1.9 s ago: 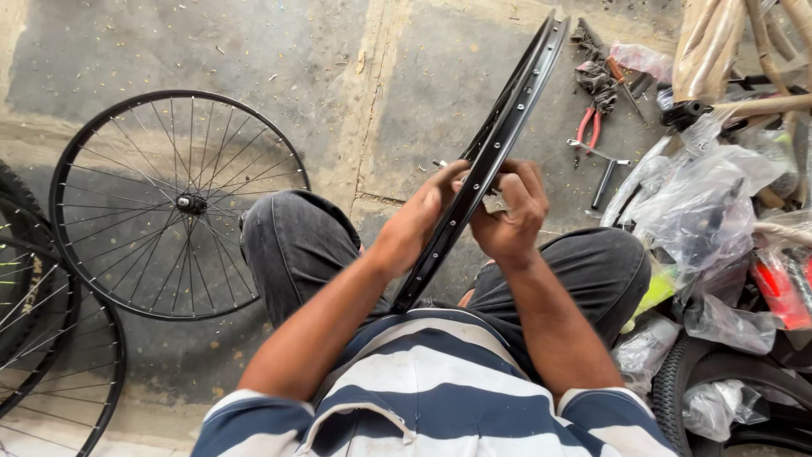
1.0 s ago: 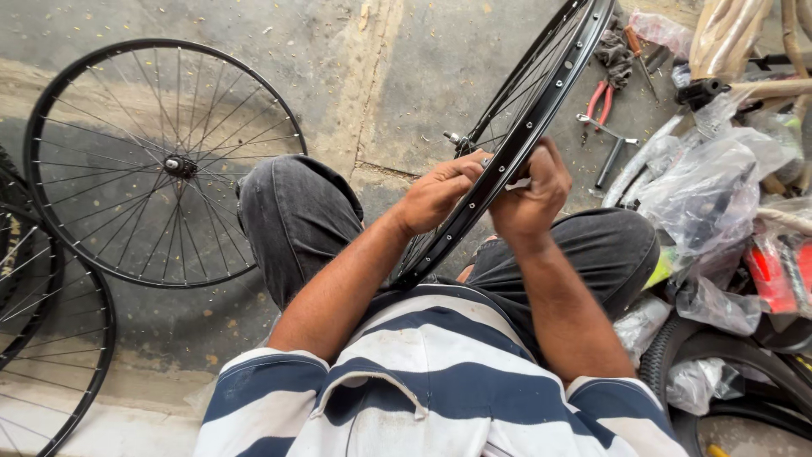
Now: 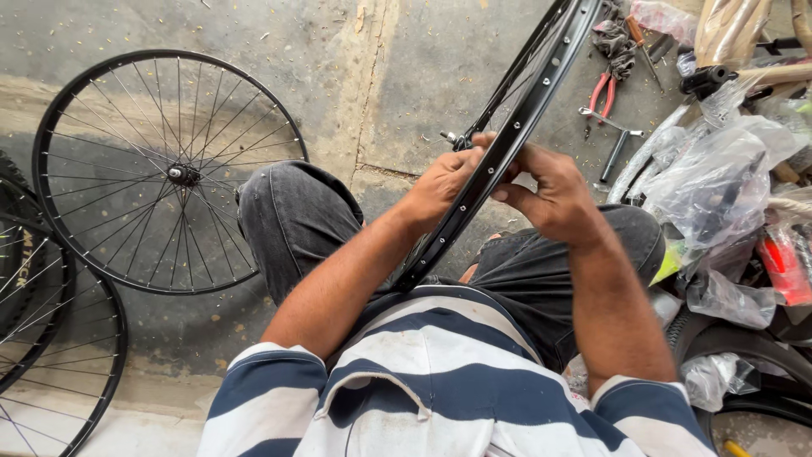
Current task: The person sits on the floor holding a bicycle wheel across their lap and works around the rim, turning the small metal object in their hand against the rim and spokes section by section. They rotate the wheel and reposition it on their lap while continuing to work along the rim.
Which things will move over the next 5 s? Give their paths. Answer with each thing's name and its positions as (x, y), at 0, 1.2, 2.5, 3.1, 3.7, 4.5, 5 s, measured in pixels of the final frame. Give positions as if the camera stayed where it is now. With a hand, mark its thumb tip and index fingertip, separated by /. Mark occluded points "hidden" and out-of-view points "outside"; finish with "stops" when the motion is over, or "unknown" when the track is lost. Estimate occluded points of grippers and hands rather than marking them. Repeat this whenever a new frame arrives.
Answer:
black spoked bicycle wheel: (495, 145) (525, 169) (444, 146) (440, 135) (426, 132) (404, 107) (409, 118)
small round metal spoke wrench: hidden hidden hidden hidden (437, 160) (436, 139) (435, 125)
left hand: (482, 153)/(509, 171) (488, 237)/(512, 138) (407, 198)/(405, 116) (414, 208)/(403, 120) (401, 203)/(387, 113) (381, 190)/(364, 95) (390, 168)/(397, 73)
right hand: (490, 192)/(483, 142) (505, 146)/(492, 126) (429, 144)/(423, 114) (442, 147)/(446, 136) (437, 140)/(439, 131) (383, 106)/(423, 116) (441, 129)/(441, 114)

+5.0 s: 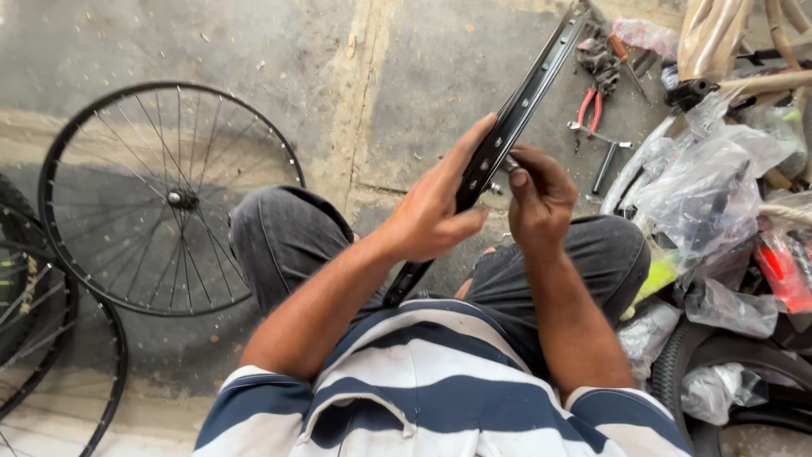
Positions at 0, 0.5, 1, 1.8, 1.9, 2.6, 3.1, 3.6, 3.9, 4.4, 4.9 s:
black spoked bicycle wheel: (488, 159) (487, 172) (493, 172) (485, 175) (483, 175) (493, 176) (515, 181) (538, 190) (535, 215) (510, 223) (480, 217)
small round metal spoke wrench: (510, 164) (505, 183) (499, 203) (500, 215) (491, 224) hidden hidden (522, 225) (515, 234) (489, 218) (471, 206)
left hand: (473, 214)/(484, 114) (455, 257)/(467, 170) (457, 241)/(456, 164) (417, 153)/(473, 166) (423, 149)/(478, 150) (474, 259)/(457, 170) (501, 265)/(475, 171) (510, 277)/(478, 181) (502, 283)/(474, 194) (485, 289)/(459, 202) (459, 281)/(470, 218)
right hand: (518, 169)/(516, 153) (486, 188)/(485, 172) (450, 190)/(493, 196) (454, 216)/(461, 177) (455, 202)/(467, 181) (496, 201)/(476, 184) (477, 207)/(512, 209) (491, 240)/(504, 199) (500, 241)/(509, 221) (470, 248)/(473, 221) (481, 214)/(481, 201)

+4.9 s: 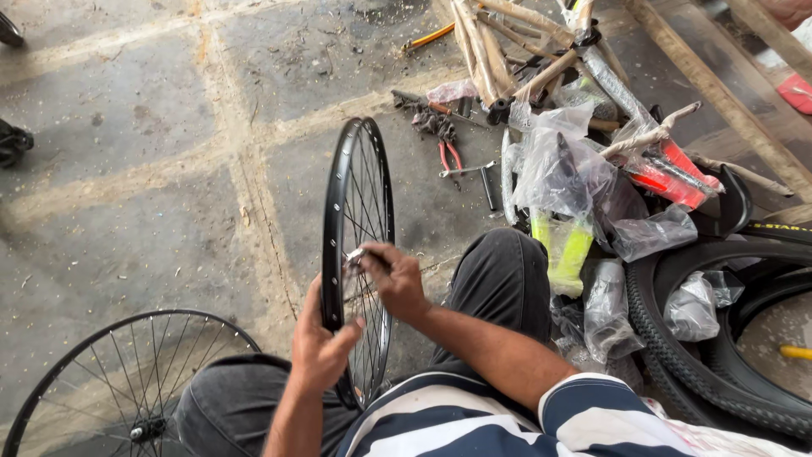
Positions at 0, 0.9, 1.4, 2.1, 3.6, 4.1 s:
black spoked bicycle wheel: (358, 260) (384, 222) (365, 184) (377, 199) (455, 174) (462, 155)
left hand: (359, 318)/(339, 265) (357, 219)/(355, 231) (323, 193)/(332, 184) (342, 199)/(354, 217) (539, 217)/(503, 151) (525, 258)/(452, 225)
right hand: (366, 259)/(362, 250) (383, 206)/(382, 213) (377, 165)/(374, 179) (370, 171)/(381, 192) (449, 166)/(432, 194) (494, 144)/(467, 181)

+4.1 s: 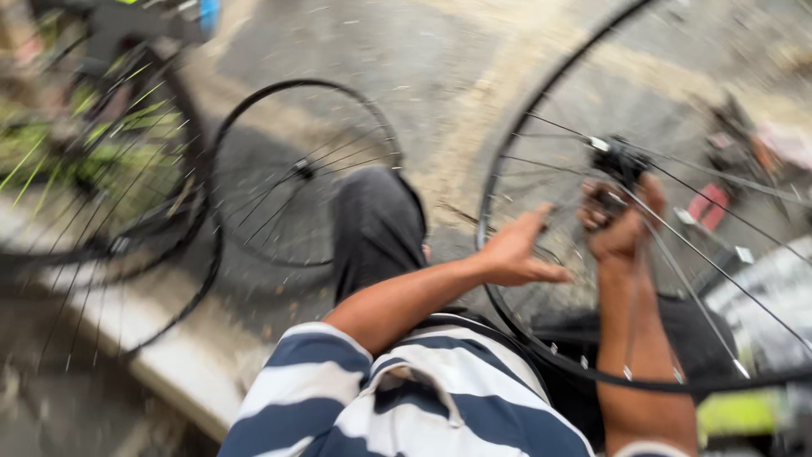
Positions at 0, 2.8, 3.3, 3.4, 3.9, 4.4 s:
black spoked bicycle wheel: (628, 163) hidden (186, 278) stops
black spoked bicycle wheel: (304, 171) (304, 171) (269, 179) (264, 172) (300, 88) (415, 84)
small round metal spoke wrench: hidden (499, 230) (448, 261) (444, 260) (437, 255) (454, 255)
right hand: (661, 170)/(599, 180) (476, 221)/(481, 218) (428, 253)/(440, 244) (425, 252)/(437, 244) (417, 246)/(429, 236) (438, 244)/(449, 234)

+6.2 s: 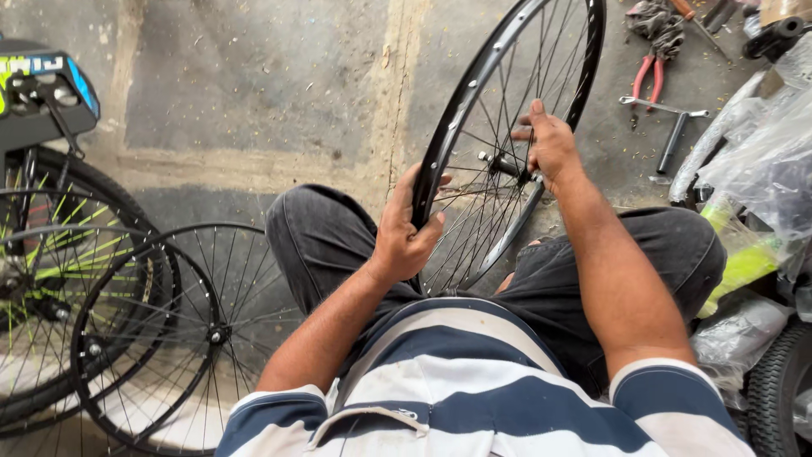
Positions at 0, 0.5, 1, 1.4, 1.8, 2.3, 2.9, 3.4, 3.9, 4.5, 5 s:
black spoked bicycle wheel: (507, 159) (483, 180) (460, 154) (460, 147) (468, 152) (475, 158) (478, 160) stops
small round metal spoke wrench: hidden hidden (434, 143) (411, 163) (403, 173) (408, 181) (385, 191) (389, 195) (396, 200) (394, 196) (390, 192)
left hand: (440, 217)/(427, 166) (407, 111)/(392, 117) (378, 92)/(363, 101) (375, 87)/(362, 74) (379, 88)/(368, 99) (387, 96)/(381, 109) (398, 97)/(391, 110) unknown
right hand: (531, 94)/(520, 119) (475, 136)/(481, 153) (435, 151)/(436, 137) (417, 160)/(415, 160) (402, 192)/(400, 172) (404, 202)/(410, 183) (389, 195)/(386, 188) (389, 212)/(395, 192) (389, 209)/(389, 184) (395, 217)/(382, 184) (400, 202)/(393, 185)

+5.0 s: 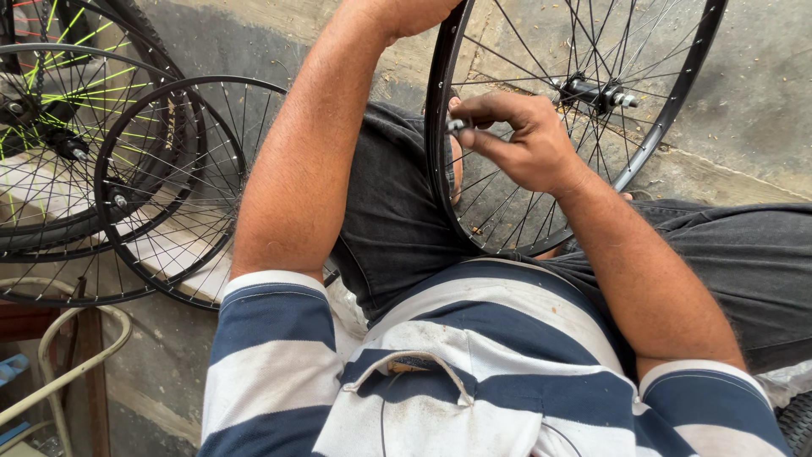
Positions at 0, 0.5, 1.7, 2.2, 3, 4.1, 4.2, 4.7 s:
small round metal spoke wrench: (455, 126) (456, 124) (463, 145) (465, 147) (464, 149) (463, 143) (466, 148) (471, 168)
right hand: (464, 142)/(462, 118) (454, 151)/(450, 108) (458, 154)/(460, 134) (457, 160)/(465, 135) (465, 165)/(468, 125) (467, 159)/(473, 136) (456, 162)/(463, 133) (473, 175)/(475, 158)

